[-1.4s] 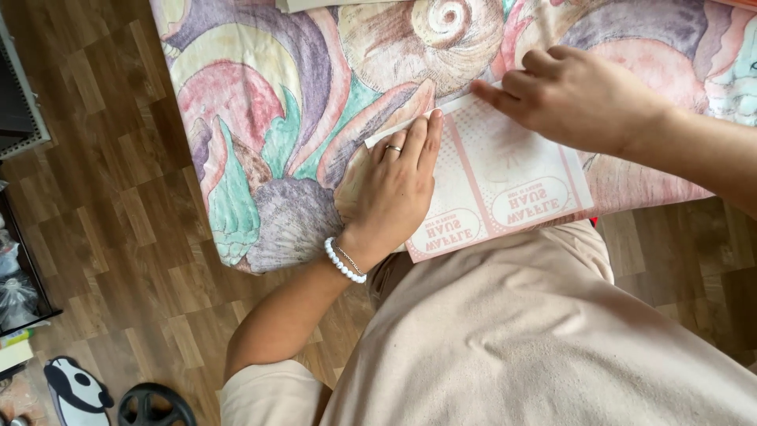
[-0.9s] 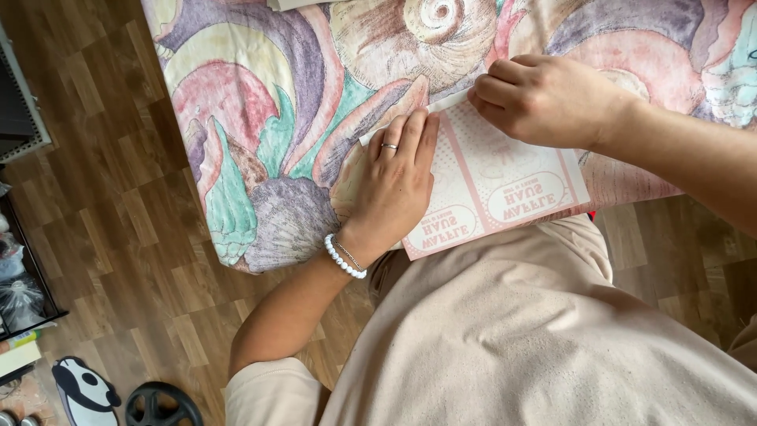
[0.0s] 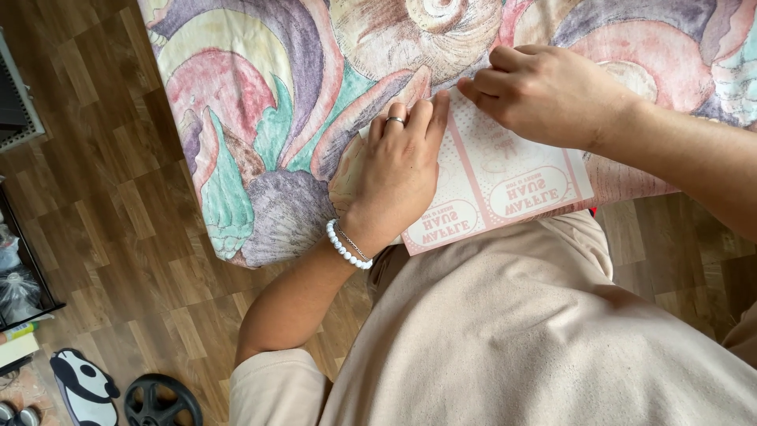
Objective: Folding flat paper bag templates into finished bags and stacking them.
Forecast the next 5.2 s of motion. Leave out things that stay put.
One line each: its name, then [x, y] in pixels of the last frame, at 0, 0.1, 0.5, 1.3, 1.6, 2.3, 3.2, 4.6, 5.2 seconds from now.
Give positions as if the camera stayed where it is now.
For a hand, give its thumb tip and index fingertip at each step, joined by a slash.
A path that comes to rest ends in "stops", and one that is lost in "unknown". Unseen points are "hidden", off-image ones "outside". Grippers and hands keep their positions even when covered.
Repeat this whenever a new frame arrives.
white and pink Waffle Haus paper bag template: [471, 156] [471, 157] [471, 157] [471, 156] [471, 156] [472, 156] [475, 152] [486, 118] [509, 172]
left hand: [426, 143]/[444, 91] [425, 146]/[444, 92] [423, 145]/[445, 94] [425, 138]/[444, 94] [433, 140]/[465, 84] [443, 128]/[463, 83] [454, 110]/[478, 73] [359, 135]/[385, 147] [390, 184]/[397, 218]
right hand: [489, 90]/[464, 81] [479, 89]/[469, 81] [478, 86]/[462, 77] [484, 76]/[511, 75] [512, 68]/[535, 75] [531, 70]/[488, 65] [591, 44]/[550, 40] [527, 90]/[560, 59] [561, 128]/outside

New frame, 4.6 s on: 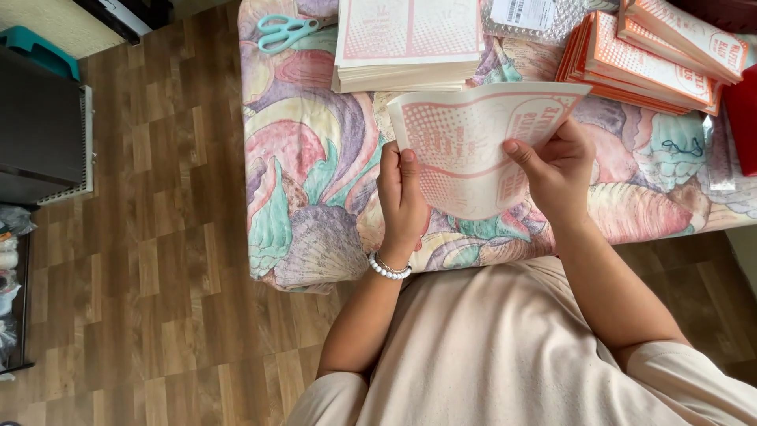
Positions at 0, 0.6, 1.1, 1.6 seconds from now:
white and pink Waffle Haus paper bag template: [483, 151] [498, 178] [487, 194] [487, 196]
left hand: [402, 152]/[416, 165] [421, 180]/[422, 208] [424, 189]/[432, 204] [408, 160]/[396, 140]
right hand: [508, 140]/[527, 123] [530, 157]/[586, 84] [414, 149]/[409, 66] [413, 157]/[384, 116]

